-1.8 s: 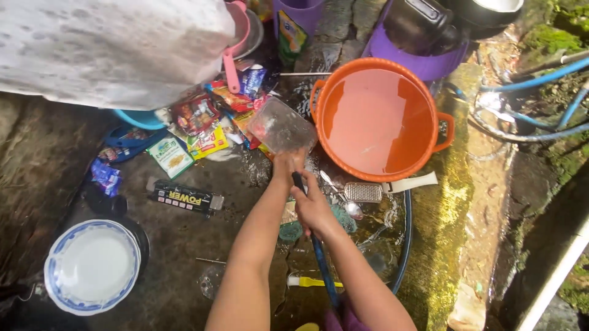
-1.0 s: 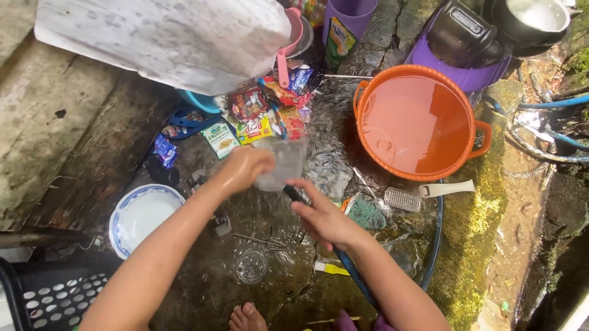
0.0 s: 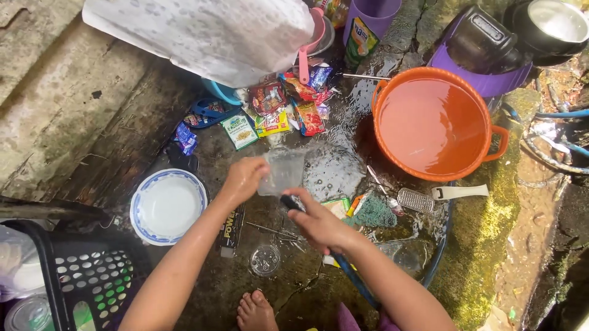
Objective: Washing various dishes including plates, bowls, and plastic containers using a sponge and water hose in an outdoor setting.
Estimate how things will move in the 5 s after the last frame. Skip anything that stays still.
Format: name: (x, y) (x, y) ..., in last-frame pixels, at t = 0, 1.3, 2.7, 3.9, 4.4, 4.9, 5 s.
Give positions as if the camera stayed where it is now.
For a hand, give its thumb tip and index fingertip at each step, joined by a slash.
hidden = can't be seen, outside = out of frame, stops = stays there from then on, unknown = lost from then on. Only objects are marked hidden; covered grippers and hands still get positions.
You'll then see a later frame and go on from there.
clear rectangular plastic container: (283, 173) (236, 181) (287, 154) stops
blue water hose: (348, 268) (293, 257) stops
white bowl with blue rim: (168, 207) (165, 209) outside outside outside outside outside
left hand: (267, 170)/(267, 172) (187, 202)/(196, 206) outside outside outside outside outside
right hand: (298, 210)/(291, 195) (256, 184)/(270, 162) (304, 153)/(314, 151) (310, 156)/(313, 153) (308, 154)/(310, 151) (309, 158)/(312, 154) (310, 159)/(313, 155)

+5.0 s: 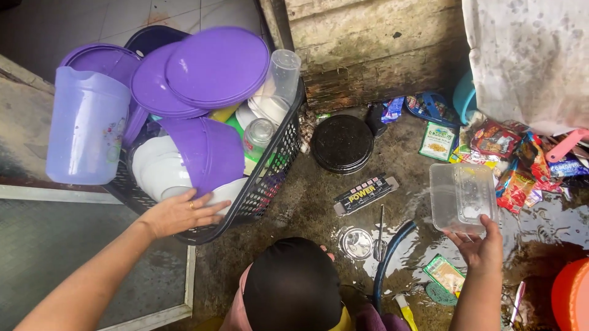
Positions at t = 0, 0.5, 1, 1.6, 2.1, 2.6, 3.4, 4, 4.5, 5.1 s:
clear rectangular plastic container: (463, 198) (466, 201) (497, 211) (454, 237) (447, 241) (448, 225) (444, 232) (464, 234) (486, 226) (477, 242)
green scrubbing cloth: (494, 326) (494, 326) (494, 326) (515, 326) (584, 311) (494, 210) (479, 225) outside (570, 247) (499, 237)
left hand: (187, 214)/(223, 218) (267, 159)/(267, 167) (492, 194)/(495, 190) (450, 224)/(444, 214) (436, 214)/(432, 223) (437, 213)/(428, 221) (438, 208)/(427, 217) (467, 209)/(448, 215) (482, 236)/(485, 227) (450, 217)/(448, 220)
right hand: (481, 220)/(482, 219) (484, 229)/(484, 232) (485, 266)/(494, 264) (505, 325)/(530, 323) (586, 315)/outside (464, 216)/(474, 211) (459, 231)/(464, 228) outside (542, 249)/(552, 246) (476, 252)/(480, 240)

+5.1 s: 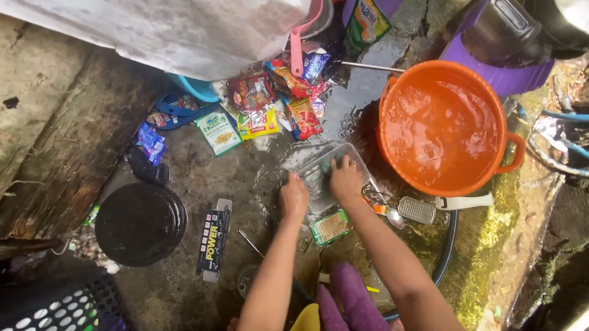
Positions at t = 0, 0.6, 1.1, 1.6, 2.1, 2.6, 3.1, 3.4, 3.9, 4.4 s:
clear rectangular plastic container: (327, 177) (347, 151) (270, 145) (261, 157) (279, 192) (272, 186) (275, 180) (276, 187) (267, 193) (257, 182)
blue water hose: (302, 292) (302, 292) (286, 282) (259, 258) (306, 319) (320, 320) (345, 327) outside (354, 321) outside
green scrubbing cloth: (331, 168) (392, 205) (449, 167) stops
left hand: (295, 178)/(297, 180) (322, 161)/(337, 147) (277, 152)/(299, 139) (259, 176)/(262, 140) (290, 181)/(279, 161) (288, 186)/(271, 157) (248, 208)/(286, 213) (262, 215)/(288, 225) (259, 223)/(274, 231) (234, 201)/(246, 214)
right hand: (334, 181)/(329, 168) (406, 204)/(388, 196) (275, 259)/(276, 227) (253, 254)/(253, 218) (272, 241)/(265, 202) (288, 232)/(282, 198) (302, 234)/(296, 196) (292, 240)/(284, 202) (310, 225)/(306, 193) (334, 238)/(315, 201)

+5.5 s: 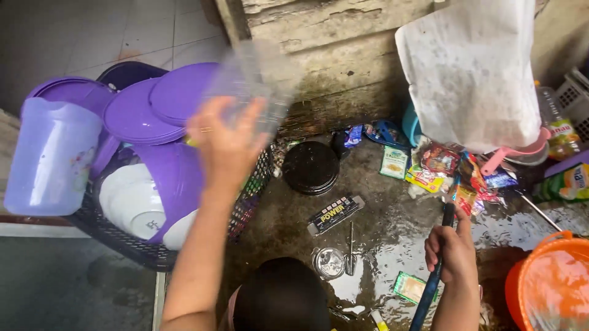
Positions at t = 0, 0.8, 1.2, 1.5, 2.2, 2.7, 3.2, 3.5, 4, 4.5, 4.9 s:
clear rectangular plastic container: (253, 92) (209, 184) stops
blue water hose: (431, 287) outside outside outside outside (438, 223) outside outside outside outside (523, 214)
left hand: (267, 135)/(260, 104) (353, 207)/(362, 196) (345, 275)/(356, 269) (392, 296)/(391, 290) (448, 300)/(446, 299) (480, 199)/(478, 219) outside outside outside outside (511, 236)/(487, 230)
right hand: (436, 229)/(449, 203) (496, 262)/(504, 242) outside outside outside (530, 191)/(557, 203) outside outside outside outside outside

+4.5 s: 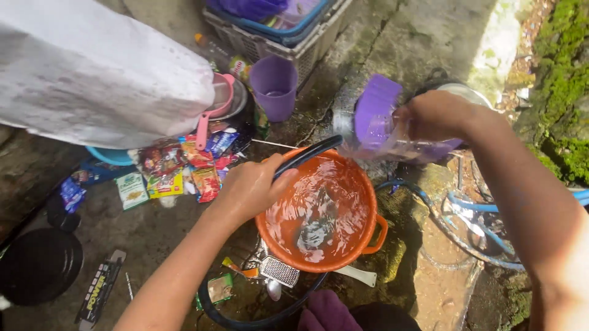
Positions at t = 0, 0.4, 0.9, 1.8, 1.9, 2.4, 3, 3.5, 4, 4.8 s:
blue water hose: (308, 154) (133, 224) (82, 293) (108, 270) (126, 280) (138, 288) (62, 289) (34, 280) (49, 277) outside
purple curved plastic piece: (377, 115) (210, 195) (166, 236) (132, 204) (136, 203) (125, 240) (166, 244) stops
clear curved plastic piece: (396, 147) (151, 169) (113, 237) (93, 229) (96, 227) (127, 269) (97, 229) (73, 226) (138, 205) outside
left hand: (295, 174)/(282, 169) (141, 248)/(139, 248) (93, 304)/(101, 312) (121, 283)/(124, 288) (135, 296)/(138, 297) (144, 311)/(144, 306) (81, 306)/(90, 311) (67, 286)/(71, 297) (76, 294)/(80, 301) (104, 305)/(118, 313)
right hand: (410, 137)/(401, 134) (223, 175)/(211, 159) (180, 230)/(168, 223) (177, 234)/(171, 239) (179, 231)/(172, 235) (172, 254)/(147, 257) (158, 222)/(158, 220) (142, 252)/(148, 253) (199, 179)/(198, 173) outside

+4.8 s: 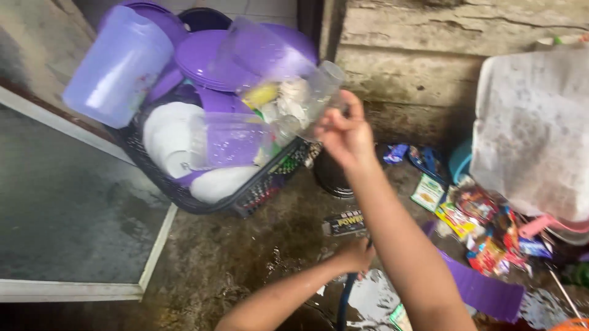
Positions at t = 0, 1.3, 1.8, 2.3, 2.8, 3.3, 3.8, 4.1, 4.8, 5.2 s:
blue water hose: (347, 292) (361, 303) (349, 289) (345, 284) stops
clear curved plastic piece: (271, 78) (212, 95) (212, 95) (212, 95) hidden hidden hidden hidden hidden hidden
clear curved plastic piece: hidden (403, 260) (436, 232) (331, 147) (237, 78) (316, 79) (504, 283) (489, 271) (541, 295) (564, 317)
left hand: (372, 250)/(370, 264) (399, 283)/(385, 276) (368, 284)/(357, 280) (272, 194)/(274, 205) (192, 63)/(208, 69) (291, 44)/(287, 55) (453, 277)/(457, 268) (442, 271)/(453, 264) (504, 291)/(501, 279) (520, 307)/(521, 296)
right hand: (334, 119)/(346, 94) (397, 301)/(396, 279) (456, 236)/(447, 228) (372, 146)/(358, 149) (294, 116)/(275, 115) (322, 149)/(315, 127) outside outside outside (570, 302)/(563, 314)

